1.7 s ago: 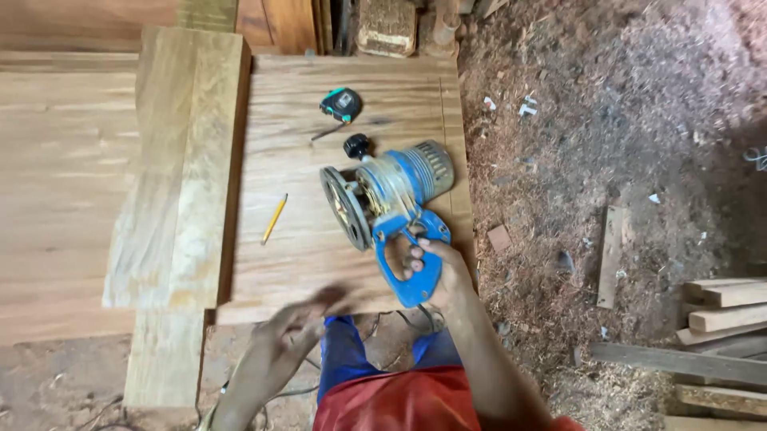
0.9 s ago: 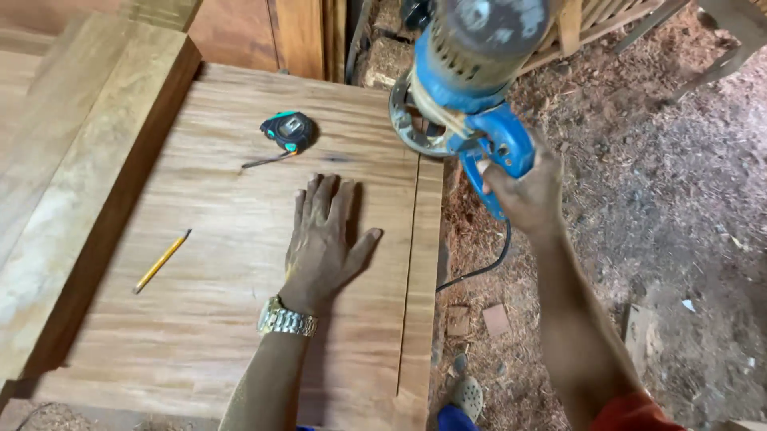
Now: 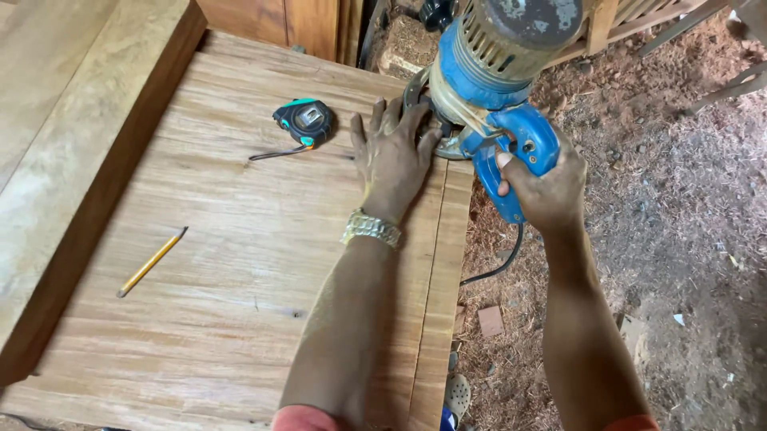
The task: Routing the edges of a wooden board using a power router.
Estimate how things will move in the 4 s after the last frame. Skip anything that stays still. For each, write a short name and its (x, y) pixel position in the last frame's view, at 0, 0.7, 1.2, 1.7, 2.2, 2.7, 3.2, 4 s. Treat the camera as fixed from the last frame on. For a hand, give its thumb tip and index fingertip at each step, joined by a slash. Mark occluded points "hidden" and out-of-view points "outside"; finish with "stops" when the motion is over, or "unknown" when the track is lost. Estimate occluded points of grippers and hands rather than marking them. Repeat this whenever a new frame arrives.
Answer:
blue power router: (484, 89) (480, 88) (476, 89) (476, 90) (474, 93) (473, 94) stops
left hand: (438, 132)/(421, 101) (427, 120)/(418, 109) stops
right hand: (503, 156)/(507, 124) (507, 153)/(523, 123) (499, 139)/(516, 124) (498, 151)/(522, 119) (497, 155)/(520, 127) stops

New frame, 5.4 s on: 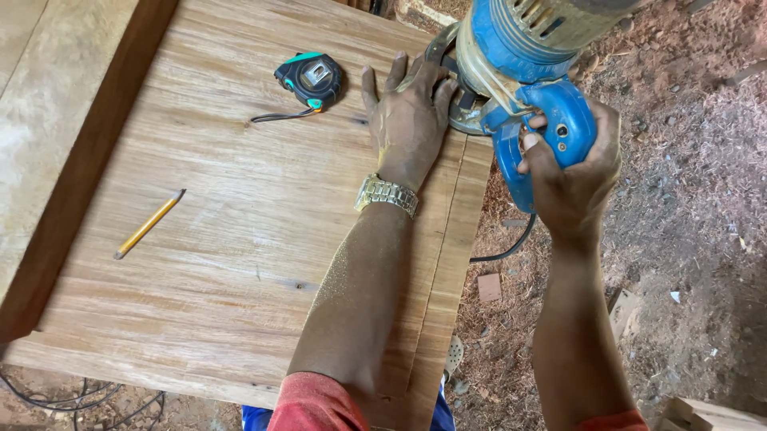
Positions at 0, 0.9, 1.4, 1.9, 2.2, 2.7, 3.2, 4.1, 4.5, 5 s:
right hand: (538, 138)/(564, 106) (529, 133)/(559, 99) (519, 155)/(536, 120) (529, 166)/(529, 107) (524, 157)/(524, 104) (521, 144)/(526, 93) (524, 148)/(523, 88) (521, 155)/(525, 97) (521, 163)/(528, 102) (526, 164)/(526, 162)

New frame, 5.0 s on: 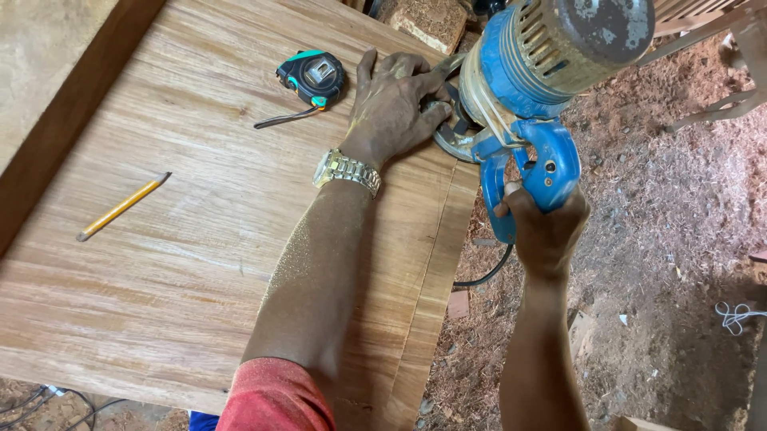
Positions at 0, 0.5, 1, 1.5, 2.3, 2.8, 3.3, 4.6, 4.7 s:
left hand: (449, 112)/(443, 97) (446, 104)/(439, 94) (448, 98)/(443, 78) (446, 97)/(442, 74) (448, 95)/(444, 78) (449, 95)/(442, 82) (446, 99)/(441, 90) (446, 114)/(443, 105) (447, 114)/(443, 104)
right hand: (516, 187)/(515, 185) (514, 180)/(523, 133) (512, 172)/(523, 121) (512, 171)/(521, 122) (511, 172)/(517, 149) (513, 174)/(515, 164) (514, 176)/(521, 143) (511, 186)/(517, 169) (512, 187)/(518, 172)

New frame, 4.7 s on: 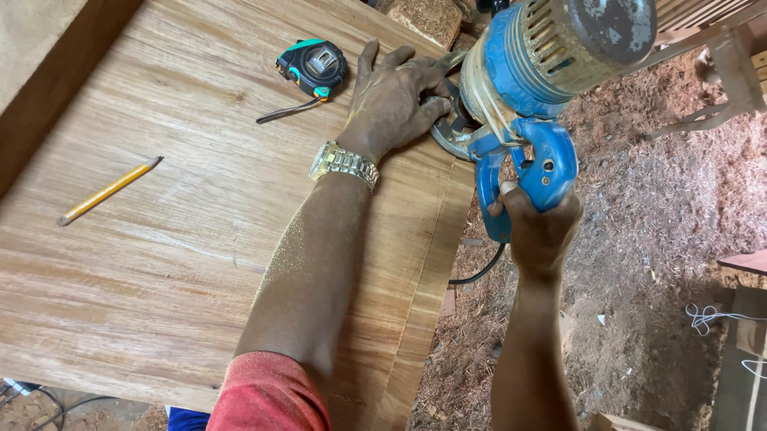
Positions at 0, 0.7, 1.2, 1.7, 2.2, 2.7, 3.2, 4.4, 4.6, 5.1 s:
right hand: (510, 184)/(515, 169) (511, 183)/(515, 167) (511, 179)/(518, 134) (510, 174)/(519, 134) (508, 172)/(519, 131) (510, 182)/(516, 163) (504, 184)/(506, 179) (504, 184)/(508, 173) (504, 183)/(506, 174) (507, 180)/(507, 160)

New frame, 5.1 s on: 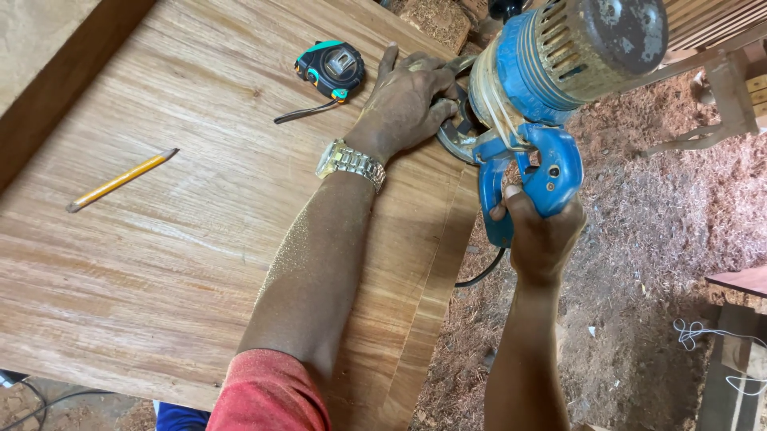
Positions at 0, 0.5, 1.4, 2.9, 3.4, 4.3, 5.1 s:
right hand: (516, 190)/(517, 170) (514, 186)/(517, 172) (510, 190)/(522, 152) (510, 189)/(524, 144) (511, 188)/(508, 183) (509, 188)/(519, 154) (507, 195)/(505, 191)

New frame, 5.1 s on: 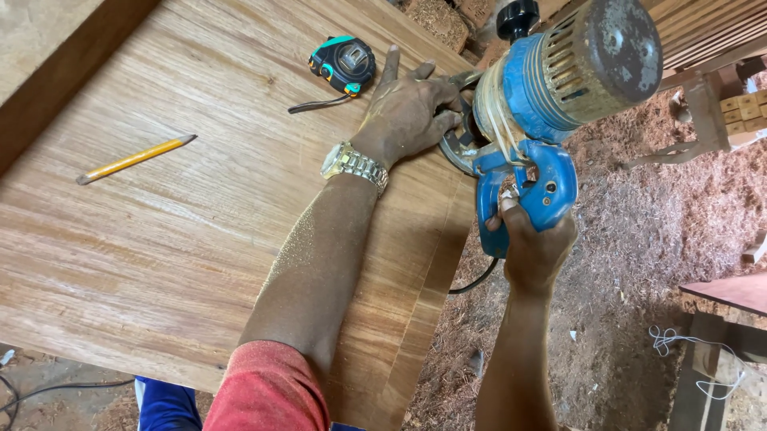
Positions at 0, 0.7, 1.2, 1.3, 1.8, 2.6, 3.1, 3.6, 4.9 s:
right hand: (511, 200)/(510, 196) (511, 206)/(506, 204) (508, 201)/(504, 199) (509, 201)/(505, 198) (508, 206)/(504, 204) (510, 202)/(505, 197) (509, 196)/(509, 190) (511, 196)/(506, 194) (506, 195)/(519, 159)

